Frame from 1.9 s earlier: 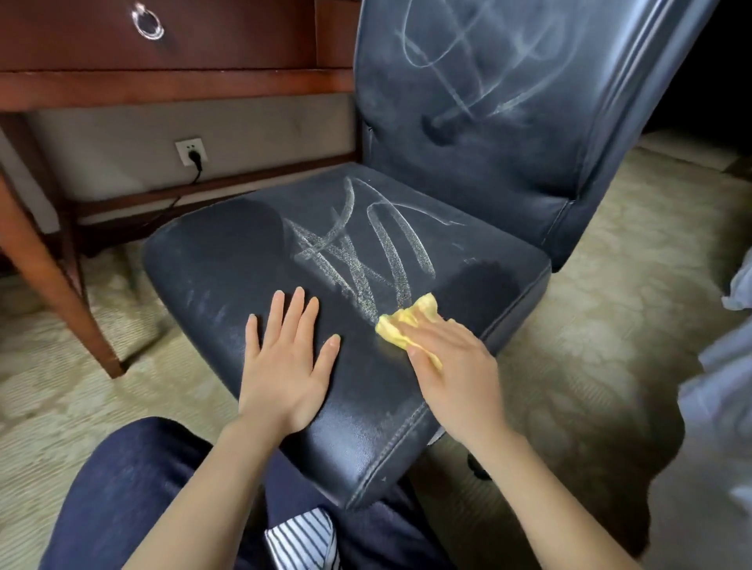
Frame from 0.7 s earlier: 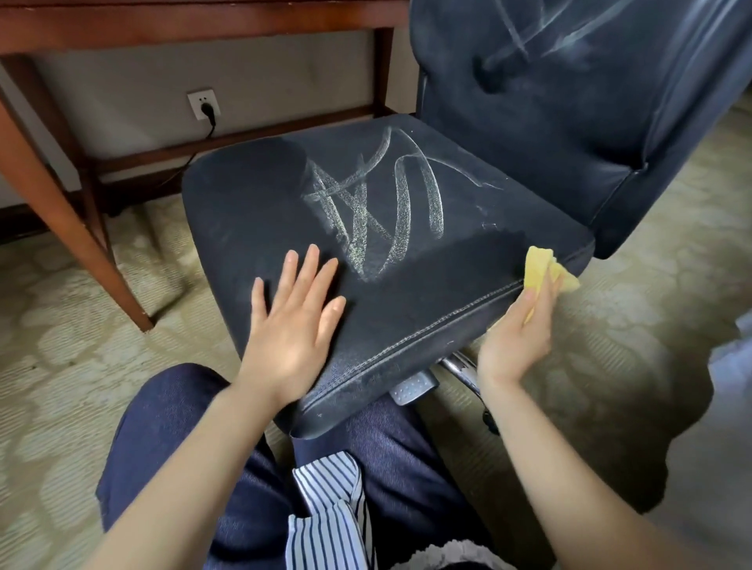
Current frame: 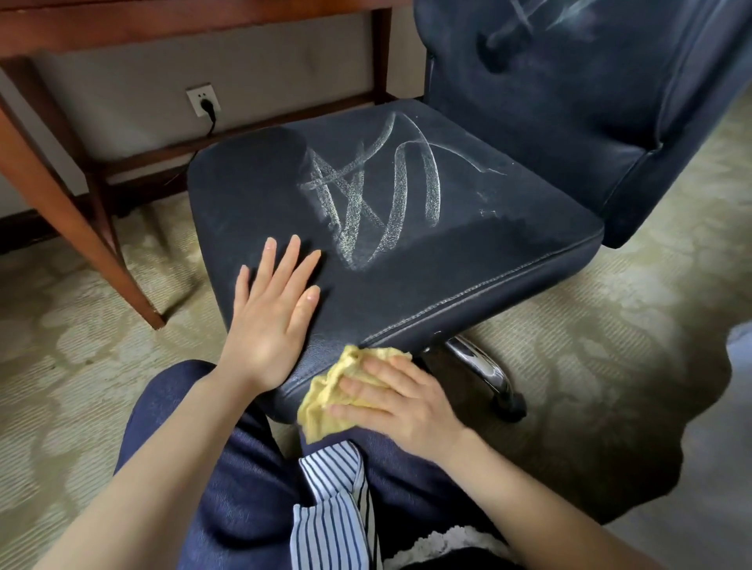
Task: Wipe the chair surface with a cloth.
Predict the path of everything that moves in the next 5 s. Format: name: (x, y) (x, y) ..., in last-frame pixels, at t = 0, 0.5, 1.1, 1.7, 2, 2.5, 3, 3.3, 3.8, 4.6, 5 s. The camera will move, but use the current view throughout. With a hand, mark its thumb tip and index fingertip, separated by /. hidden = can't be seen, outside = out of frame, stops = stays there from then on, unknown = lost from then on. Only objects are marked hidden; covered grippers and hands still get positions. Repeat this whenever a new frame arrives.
yellow cleaning cloth: (343, 388) (565, 244) (483, 255) (313, 383) (368, 358) (519, 231) (356, 311) (416, 278) (560, 200) (380, 268) (485, 241)
left hand: (312, 286)/(316, 246) (308, 287)/(314, 247) (304, 283)/(310, 241) (297, 279)/(294, 233) (297, 281)/(289, 232) (293, 275)/(284, 232) (299, 277)/(289, 235) (307, 281)/(287, 239) (331, 266)/(296, 257) (306, 266)/(297, 249) (309, 268)/(296, 251)
right hand: (351, 392)/(329, 387) (566, 260)/(563, 223) (492, 283)/(466, 257) (314, 404)/(283, 406) (371, 373)/(346, 369) (525, 253)/(507, 228) (364, 340)/(342, 314) (433, 301)/(415, 279) (569, 204)/(547, 187) (399, 298)/(377, 279) (505, 265)/(474, 242)

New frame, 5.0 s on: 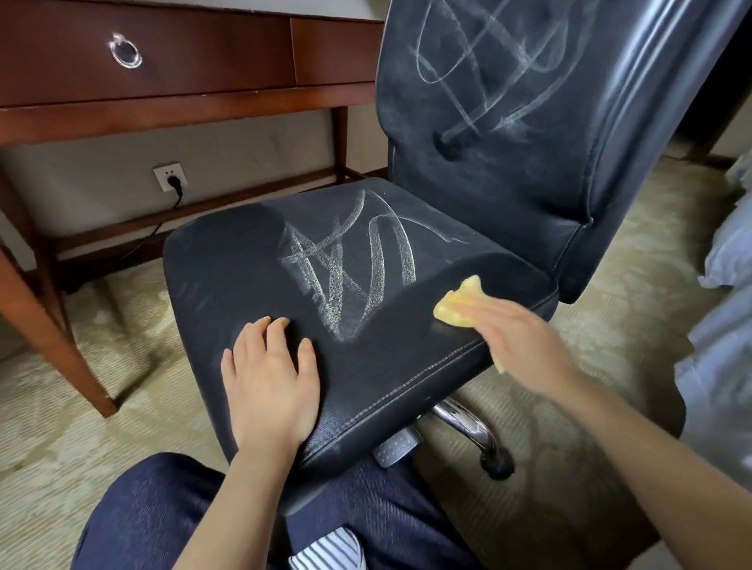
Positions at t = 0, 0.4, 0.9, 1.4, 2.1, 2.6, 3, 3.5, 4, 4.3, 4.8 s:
yellow cleaning cloth: (462, 304) (479, 251) (379, 277) (344, 360) (523, 267) (487, 284) (380, 348) (492, 287) (497, 254) (425, 265) (365, 330)
left hand: (300, 342)/(285, 325) (299, 338)/(284, 322) (279, 348)/(279, 321) (273, 352)/(280, 319) (275, 356)/(280, 327) (271, 350)/(278, 325) (270, 353)/(280, 324) (273, 354)/(281, 326) (274, 353)/(282, 324) stops
right hand: (483, 325)/(452, 305) (489, 260)/(474, 249) (394, 287)/(372, 279) (372, 376)/(341, 365) (529, 263)/(514, 253) (501, 298)/(478, 283) (397, 376)/(376, 354) (505, 299)/(481, 280) (503, 251)/(490, 255) (431, 275)/(411, 264) (381, 343)/(349, 331)

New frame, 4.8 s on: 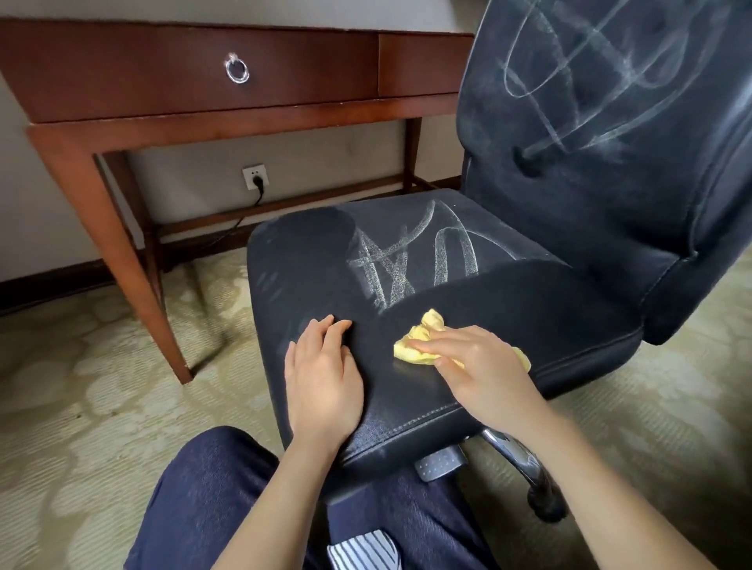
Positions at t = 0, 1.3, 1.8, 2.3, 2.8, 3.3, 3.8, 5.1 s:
yellow cleaning cloth: (425, 341) (324, 356) (378, 349) (383, 358) (398, 362) (395, 347) (403, 347) (402, 277)
left hand: (337, 346)/(344, 317) (303, 324)/(300, 318) (323, 314)/(326, 279) (289, 386)/(302, 347) (346, 359)/(328, 380) (304, 320)/(296, 309) (343, 329)/(347, 337) (372, 361)/(323, 310)
right hand: (440, 356)/(409, 340) (390, 309)/(389, 275) (428, 290)/(417, 283) (439, 360)/(430, 330) (463, 321)/(464, 333) (426, 280)/(420, 266) (443, 310)/(444, 321) (397, 277)/(383, 257)

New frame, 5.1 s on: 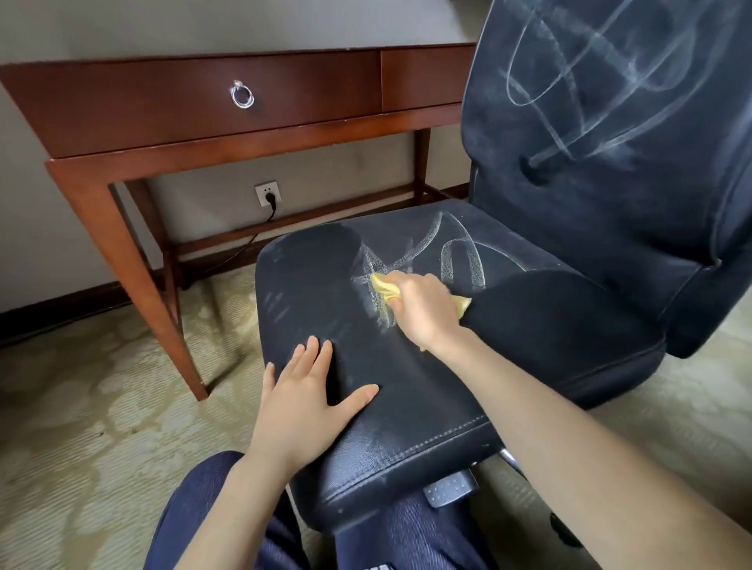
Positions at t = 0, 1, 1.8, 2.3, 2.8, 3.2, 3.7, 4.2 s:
yellow cleaning cloth: (405, 294) (510, 285) (457, 404) (536, 292) (434, 318) (494, 370) (645, 332) (565, 345)
black leather swivel chair: (476, 273) (468, 269) (448, 269) (438, 267) (438, 267) (438, 267) (427, 264) (422, 264)
left hand: (372, 384)/(325, 331) (473, 476)/(408, 442) (351, 356)/(336, 318) (336, 356)/(321, 312) (338, 342)/(315, 298) (335, 347)/(321, 305) (391, 379)/(356, 327) (405, 374)/(363, 333)
right hand: (399, 294)/(386, 274) (505, 277)/(489, 289) (477, 425)/(438, 424) (540, 289)/(515, 276) (435, 325)/(404, 313) (507, 394)/(471, 363) (664, 345)/(641, 317) (567, 360)/(548, 332)

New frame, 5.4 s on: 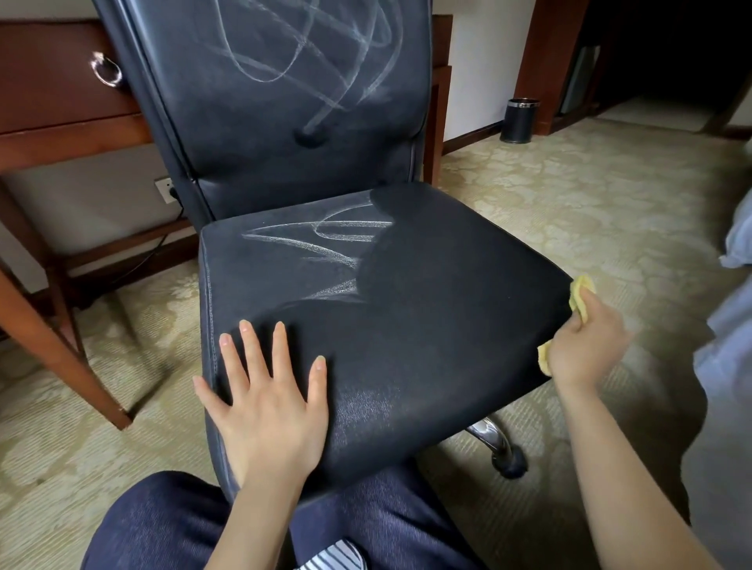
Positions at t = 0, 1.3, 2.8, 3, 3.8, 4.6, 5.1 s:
yellow cleaning cloth: (572, 317) (329, 261) (281, 273) (297, 310) (564, 335) (350, 338) (503, 342)
black leather swivel chair: (343, 242) (343, 242) (313, 250) (309, 254) (317, 261) stops
left hand: (318, 362)/(279, 324) (304, 357)/(244, 321) (323, 433)/(314, 380) (280, 409)/(307, 382) (310, 368)/(260, 318) (293, 353)/(253, 317) (283, 357)/(252, 316)
right hand: (584, 318)/(586, 290) (337, 260)/(306, 250) (277, 275)/(258, 269) (300, 322)/(277, 323) (567, 328)/(552, 307) (352, 358)/(322, 337) (512, 340)/(482, 311)

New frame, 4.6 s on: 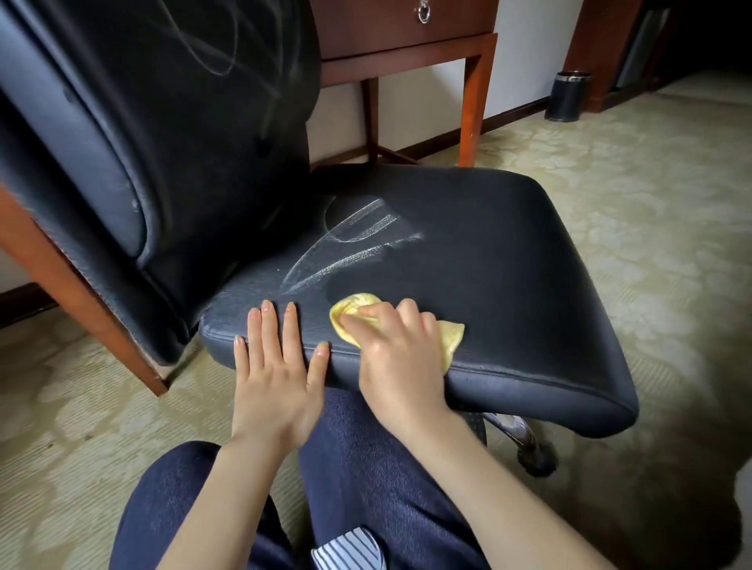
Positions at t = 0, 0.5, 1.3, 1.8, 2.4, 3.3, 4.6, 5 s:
yellow cleaning cloth: (378, 324) (545, 338) (463, 224) (370, 303) (424, 245) (379, 197) (369, 192) (328, 231)
left hand: (320, 337)/(281, 298) (309, 340)/(279, 297) (314, 347)/(281, 296) (311, 341)/(279, 297) (293, 281)/(274, 286) (275, 243)/(267, 234) (257, 241)/(268, 242) (257, 238)/(269, 241)
right hand: (380, 345)/(349, 322) (555, 337)/(522, 303) (455, 224)/(456, 206) (371, 322)/(339, 310) (429, 245)/(402, 242) (377, 197)/(357, 193) (367, 186)/(354, 172) (331, 234)/(307, 231)

